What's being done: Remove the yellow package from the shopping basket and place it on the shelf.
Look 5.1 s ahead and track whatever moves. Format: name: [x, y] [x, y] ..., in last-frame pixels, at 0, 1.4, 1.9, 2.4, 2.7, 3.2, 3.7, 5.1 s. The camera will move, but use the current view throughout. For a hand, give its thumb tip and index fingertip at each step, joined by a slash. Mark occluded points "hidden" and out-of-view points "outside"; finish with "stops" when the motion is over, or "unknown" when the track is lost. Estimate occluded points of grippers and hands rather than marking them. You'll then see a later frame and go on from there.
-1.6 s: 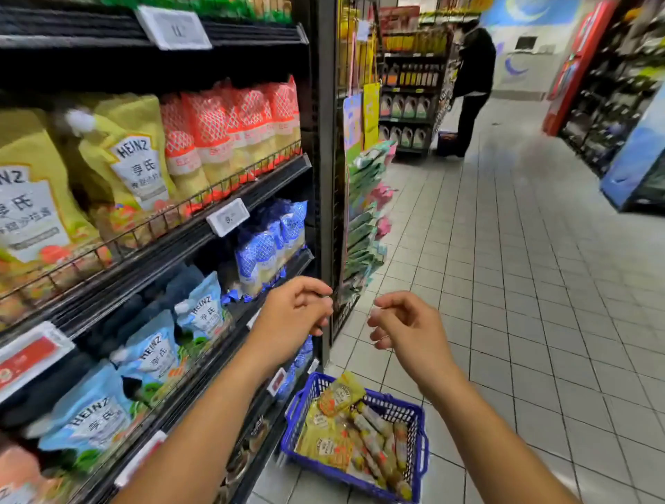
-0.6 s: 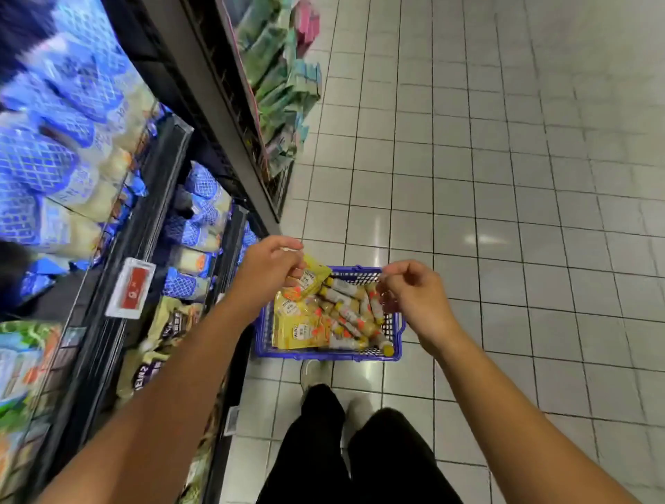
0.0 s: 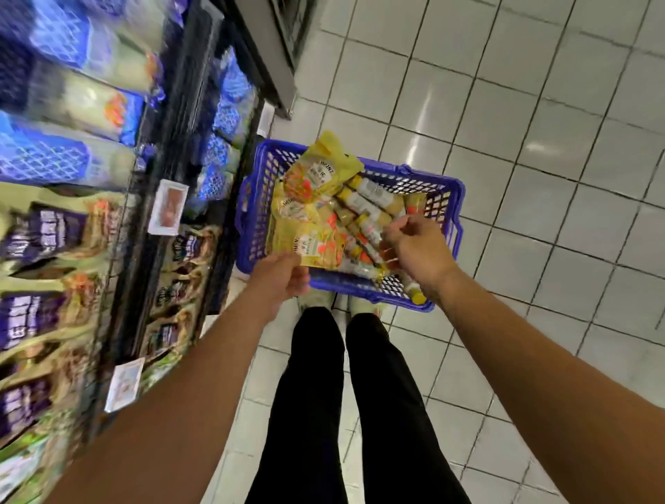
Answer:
yellow Heinz salad dressing pouch: [308, 244] [309, 241] [325, 249] [324, 250] [335, 306] hidden hidden hidden
yellow Heinz salad dressing pouch: [320, 169] [373, 201] [398, 242] [435, 268] [553, 338] hidden hidden hidden
left hand: [299, 261]/[300, 260] [321, 243]/[310, 242] [330, 262]/[325, 247] [347, 300]/[332, 257] [380, 380]/[341, 308] unknown
right hand: [393, 224]/[384, 232] [369, 213]/[373, 207] [415, 237]/[385, 239] [432, 294]/[405, 266] [543, 372]/[468, 302] unknown

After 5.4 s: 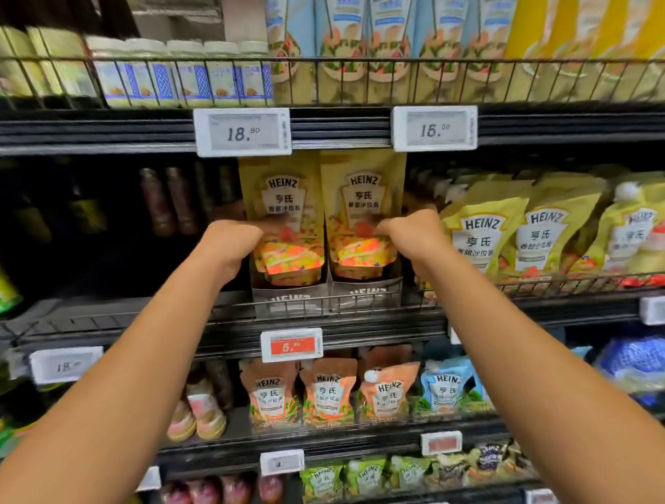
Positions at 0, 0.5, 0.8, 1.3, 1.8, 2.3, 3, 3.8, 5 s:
yellow Heinz salad dressing pouch: [283, 213] [295, 225] [294, 233] [288, 236] [290, 236] [283, 238] stops
yellow Heinz salad dressing pouch: [363, 208] [351, 224] [359, 230] [370, 233] [369, 234] [365, 239] stops
left hand: [298, 230]/[282, 223] [300, 249]/[284, 219] [295, 256]/[266, 219] [293, 260]/[269, 260] [272, 244]/[247, 234] [291, 266]/[269, 233] [601, 388]/[609, 356] outside outside
right hand: [371, 226]/[381, 219] [373, 241]/[378, 230] [372, 249]/[390, 247] [362, 254]/[395, 243] [376, 259]/[405, 233] [379, 284]/[393, 269] outside outside outside

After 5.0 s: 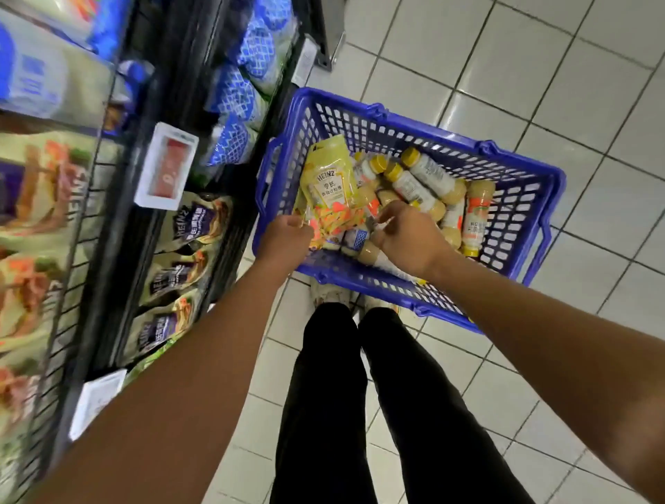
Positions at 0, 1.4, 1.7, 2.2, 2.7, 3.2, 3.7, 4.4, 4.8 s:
yellow Heinz salad dressing pouch: [306, 203] [333, 207] [357, 207] [557, 145] hidden hidden hidden hidden hidden
yellow Heinz salad dressing pouch: [331, 187] [402, 211] [456, 226] outside hidden hidden hidden hidden hidden
left hand: [315, 226]/[307, 226] [343, 237]/[317, 214] [372, 240]/[358, 227] outside/[543, 210] unknown
right hand: [373, 233]/[377, 224] [406, 221]/[396, 216] [469, 229]/[442, 224] outside unknown

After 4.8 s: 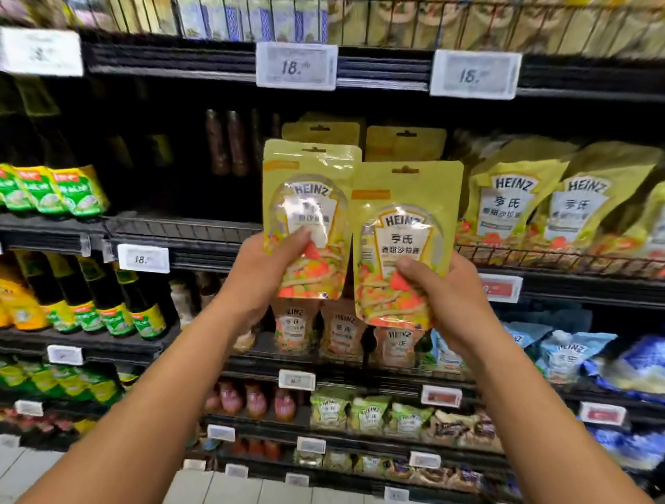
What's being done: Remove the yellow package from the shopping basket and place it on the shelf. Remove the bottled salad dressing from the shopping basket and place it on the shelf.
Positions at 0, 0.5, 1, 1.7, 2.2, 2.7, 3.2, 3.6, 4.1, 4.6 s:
yellow Heinz salad dressing pouch: [309, 218] [313, 159] [328, 174] [324, 186] [324, 187] [316, 182] [316, 182] hidden hidden hidden
yellow Heinz salad dressing pouch: [403, 244] [398, 175] [395, 183] [399, 195] [401, 195] [398, 198] [398, 198] [398, 198] hidden hidden
left hand: [310, 234]/[319, 244] [319, 164]/[314, 164] [329, 198]/[314, 181] [318, 189]/[296, 178] [318, 193]/[298, 185] [316, 214]/[298, 193] [423, 292]/[419, 287] [591, 401]/[589, 396] outside outside
right hand: [397, 259]/[396, 248] [395, 192]/[401, 177] [393, 193]/[397, 180] [400, 191]/[420, 192] [398, 192]/[431, 191] [393, 224]/[414, 212] [452, 297]/[464, 288] [638, 442]/[662, 439] outside outside

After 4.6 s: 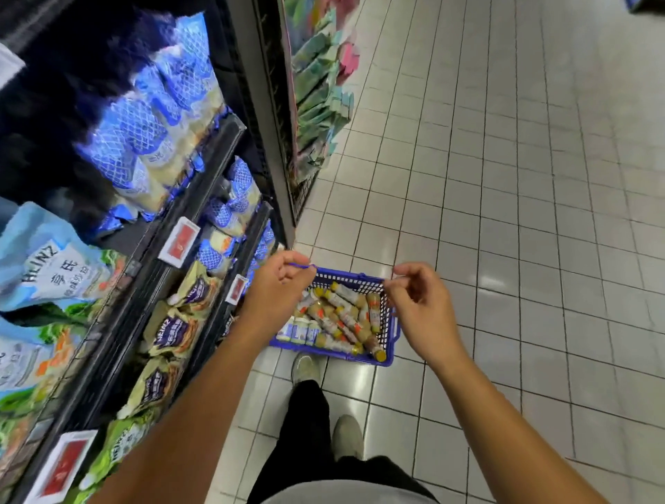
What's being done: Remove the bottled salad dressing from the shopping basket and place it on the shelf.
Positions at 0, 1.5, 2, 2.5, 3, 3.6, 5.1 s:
yellow-capped salad dressing bottle: hidden [329, 325] [328, 326] [328, 309] [356, 259] [334, 161] hidden
yellow-capped salad dressing bottle: hidden [346, 318] [346, 319] [357, 310] [386, 263] [385, 158] hidden
left hand: [310, 267]/[309, 262] [316, 323]/[324, 311] [320, 333]/[321, 320] [333, 309]/[329, 312] [351, 258]/[365, 269] [346, 176]/[348, 171] unknown
right hand: [390, 280]/[391, 274] [349, 330]/[359, 319] [346, 331]/[356, 321] [351, 319]/[352, 315] [378, 271]/[381, 265] [367, 180]/[368, 169] unknown

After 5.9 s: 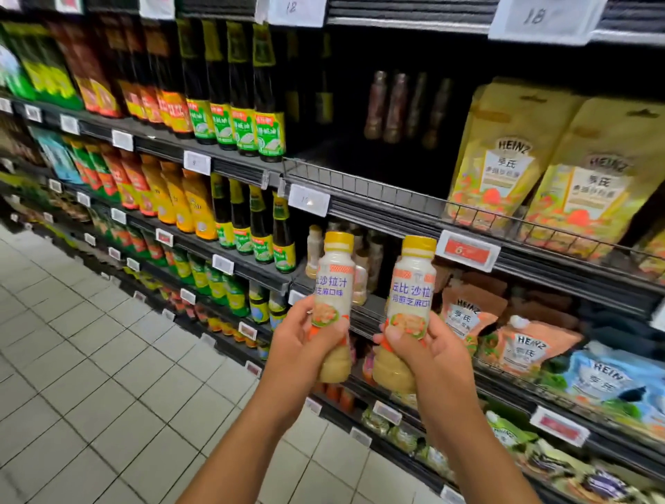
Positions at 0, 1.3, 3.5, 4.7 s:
yellow-capped salad dressing bottle: [332, 307] [336, 105] [356, 111] [338, 93]
yellow-capped salad dressing bottle: [406, 312] [360, 106] [375, 115] [356, 95]
left hand: [349, 324]/[342, 306] [342, 131]/[342, 108] [356, 142]/[349, 134] [479, 222]/[492, 212]
right hand: [384, 331]/[387, 313] [350, 127]/[359, 121] [371, 146]/[375, 144] [493, 237]/[493, 226]

